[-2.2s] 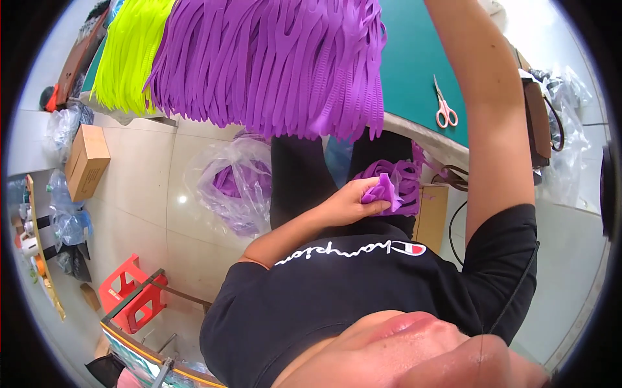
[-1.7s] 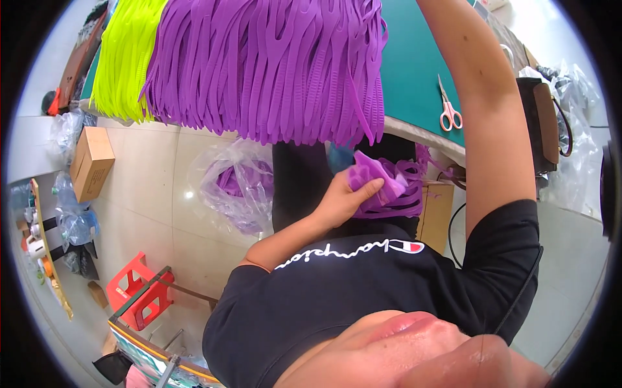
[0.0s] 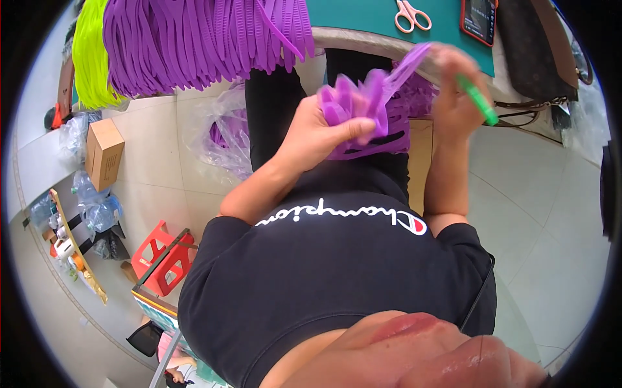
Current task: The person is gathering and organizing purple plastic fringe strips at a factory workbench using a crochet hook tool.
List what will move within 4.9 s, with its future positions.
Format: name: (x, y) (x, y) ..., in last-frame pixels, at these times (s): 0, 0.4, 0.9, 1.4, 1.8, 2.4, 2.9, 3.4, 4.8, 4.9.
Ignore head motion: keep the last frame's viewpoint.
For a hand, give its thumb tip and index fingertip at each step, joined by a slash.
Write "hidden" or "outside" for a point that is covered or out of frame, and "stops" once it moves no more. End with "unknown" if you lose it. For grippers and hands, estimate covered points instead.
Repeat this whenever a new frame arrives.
bunch of purple rubber straps: (367, 114) (361, 111) (348, 109) (349, 106) (362, 113) (382, 125) (344, 112) (343, 109) (345, 116) (345, 115)
green-handled hook tool: (473, 95) (464, 98) (406, 141) (399, 120) (422, 113) (428, 126) (434, 139) (425, 129) (399, 151) (397, 145)
left hand: (373, 127)/(371, 117) (362, 93)/(362, 92) (353, 77)/(354, 81) (354, 81)/(354, 85) (363, 97)/(358, 73) (315, 94)/(302, 59) (353, 118)/(304, 48) (357, 117)/(314, 45) (351, 89)/(350, 94) (351, 89)/(349, 94)
right hand: (441, 63)/(440, 58) (416, 74)/(414, 68) (373, 113)/(377, 103) (382, 104)/(386, 99) (382, 99)/(407, 101) (590, 184)/(588, 183) (448, 127)/(402, 139) (419, 104)/(386, 134) (359, 142)/(377, 131) (358, 125)/(376, 128)

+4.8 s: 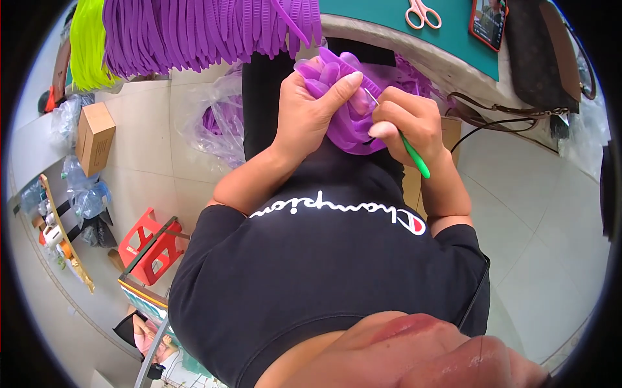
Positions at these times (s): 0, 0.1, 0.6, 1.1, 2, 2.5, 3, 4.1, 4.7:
bunch of purple rubber straps: (350, 105) (350, 104) (365, 106) (390, 116) (345, 110) (353, 105) (346, 108) stops
green-handled hook tool: (406, 145) (403, 139) (449, 114) (442, 117) (430, 123) (466, 109) (480, 117) (408, 146) (408, 132)
left hand: (358, 76)/(356, 82) (358, 77)/(355, 82) (365, 95)/(364, 84) (270, 78)/(283, 77) (350, 91)/(344, 74) (350, 101)/(342, 70) (348, 87)/(346, 78) stops
right hand: (365, 133)/(383, 122) (364, 115)/(381, 120) (401, 103)/(437, 107) (597, 204)/(592, 204) (431, 104)/(405, 124) (450, 68)/(431, 84) (485, 100)/(459, 132) (373, 141)/(388, 125) (372, 108)/(396, 124)

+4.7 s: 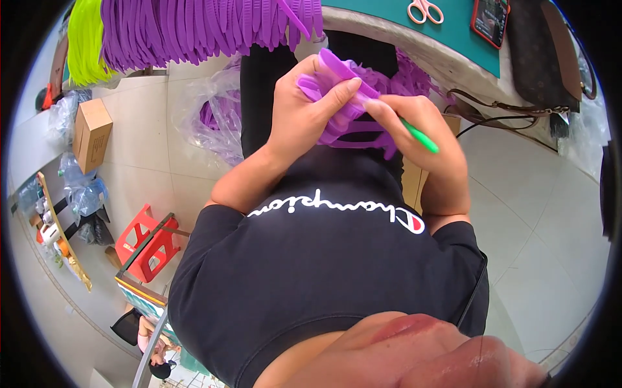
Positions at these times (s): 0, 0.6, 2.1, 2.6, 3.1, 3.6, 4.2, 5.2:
bunch of purple rubber straps: (348, 105) (354, 108) (355, 109) (375, 106) (395, 114) (340, 99) (335, 100) (363, 109)
green-handled hook tool: (412, 132) (422, 107) (411, 128) (483, 143) (564, 208) (444, 98) (423, 102) (488, 73)
left hand: (355, 82)/(351, 77) (363, 97)/(357, 74) (367, 101)/(359, 65) (341, 85)/(340, 72) (303, 64)/(314, 73) (325, 83)/(333, 79) (335, 88)/(341, 78) (338, 97)/(347, 94)
right hand: (376, 107)/(399, 124) (382, 80)/(381, 86) (366, 110)/(376, 107) (452, 125)/(441, 125) (588, 196)/(566, 194) (433, 55)/(419, 108) (415, 62)/(398, 118) (489, 43)/(468, 90)

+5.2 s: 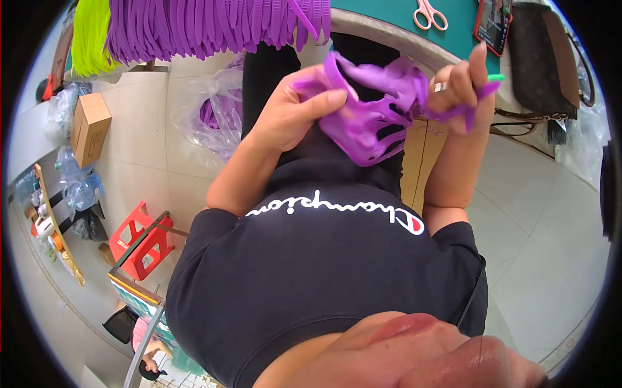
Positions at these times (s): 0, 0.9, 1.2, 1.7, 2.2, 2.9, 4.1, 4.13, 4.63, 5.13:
bunch of purple rubber straps: (365, 112) (343, 99) (357, 109) (351, 107) (357, 106) (392, 116) (338, 100) (339, 100) (338, 99) (370, 114)
green-handled hook tool: (489, 79) (389, 137) (458, 104) (382, 107) (410, 109) (556, 177) (429, 117) (423, 115) (412, 93) (471, 75)
left hand: (341, 98)/(349, 96) (346, 76)/(345, 76) (344, 73)/(347, 76) (348, 76)/(349, 72) (349, 91)/(346, 73) (311, 87)/(322, 100) (346, 97)/(345, 72) (347, 97)/(346, 73) (343, 89)/(339, 62) (359, 141)/(364, 121)
right hand: (490, 50)/(469, 95) (352, 103)/(372, 120) (438, 62)/(418, 96) (352, 80)/(356, 88) (376, 73)/(375, 100) (562, 114)/(542, 143) (414, 83)/(376, 99) (408, 82)/(378, 95) (385, 87)/(374, 81) (438, 44)/(438, 40)

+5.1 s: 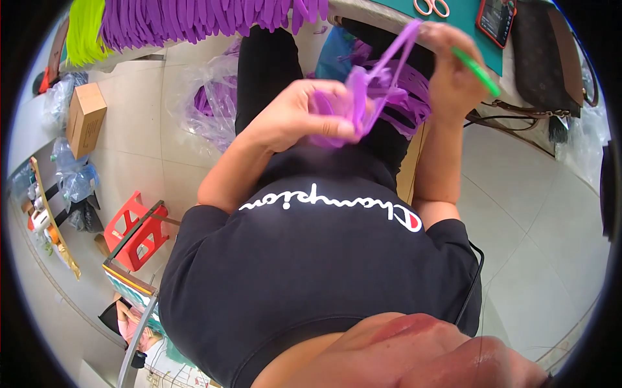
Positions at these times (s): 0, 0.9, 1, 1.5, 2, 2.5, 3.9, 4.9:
bunch of purple rubber straps: (362, 102) (336, 86) (335, 86) (345, 88) (373, 91) (326, 87) (365, 99) (335, 84)
green-handled hook tool: (469, 66) (394, 115) (393, 116) (406, 87) (486, 101) (402, 82) (447, 62) (379, 117)
left hand: (349, 130)/(355, 110) (334, 54)/(341, 59) (335, 55)/(342, 59) (349, 72)/(348, 53) (305, 62)/(318, 59) (326, 83)/(317, 39) (336, 132)/(352, 74) (324, 60)/(321, 59)
right hand: (435, 32)/(435, 29) (360, 87)/(364, 79) (360, 87)/(364, 79) (372, 72)/(388, 70) (451, 78)/(465, 84) (376, 73)/(354, 79) (417, 36)/(409, 36) (347, 92)/(355, 85)

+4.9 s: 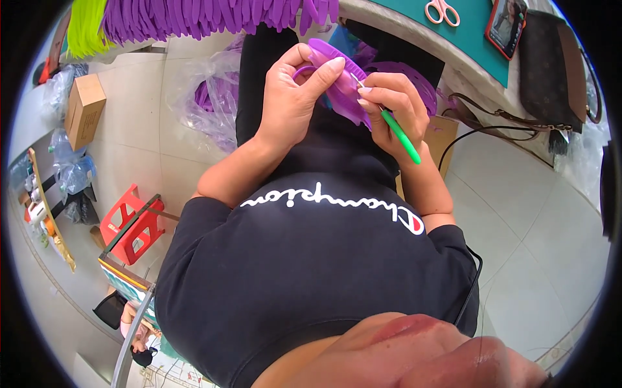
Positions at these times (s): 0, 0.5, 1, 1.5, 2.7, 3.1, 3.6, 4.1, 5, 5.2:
bunch of purple rubber straps: (348, 87) (352, 94) (386, 99) (360, 94) (356, 88) (357, 83) (378, 97) (384, 92) (345, 81) (346, 81)
green-handled hook tool: (392, 124) (399, 91) (415, 88) (430, 85) (424, 85) (416, 87) (455, 79) (451, 55) (400, 123) (395, 126)
left hand: (338, 62)/(335, 60) (343, 69)/(338, 59) (299, 67)/(303, 64) (303, 78)/(313, 71) (346, 87)/(340, 56) (345, 82)/(340, 52) (350, 127)/(359, 77) (346, 106)/(344, 95) (333, 69)/(330, 62) (332, 70)/(331, 62)
right hand: (360, 96)/(369, 90) (374, 75)/(382, 71) (525, 158)/(527, 149) (407, 55)/(400, 47) (395, 76)/(379, 78) (387, 80)/(374, 79) (425, 50)/(422, 47) (423, 49)/(411, 51) (362, 100)/(365, 90) (357, 97)/(362, 90)

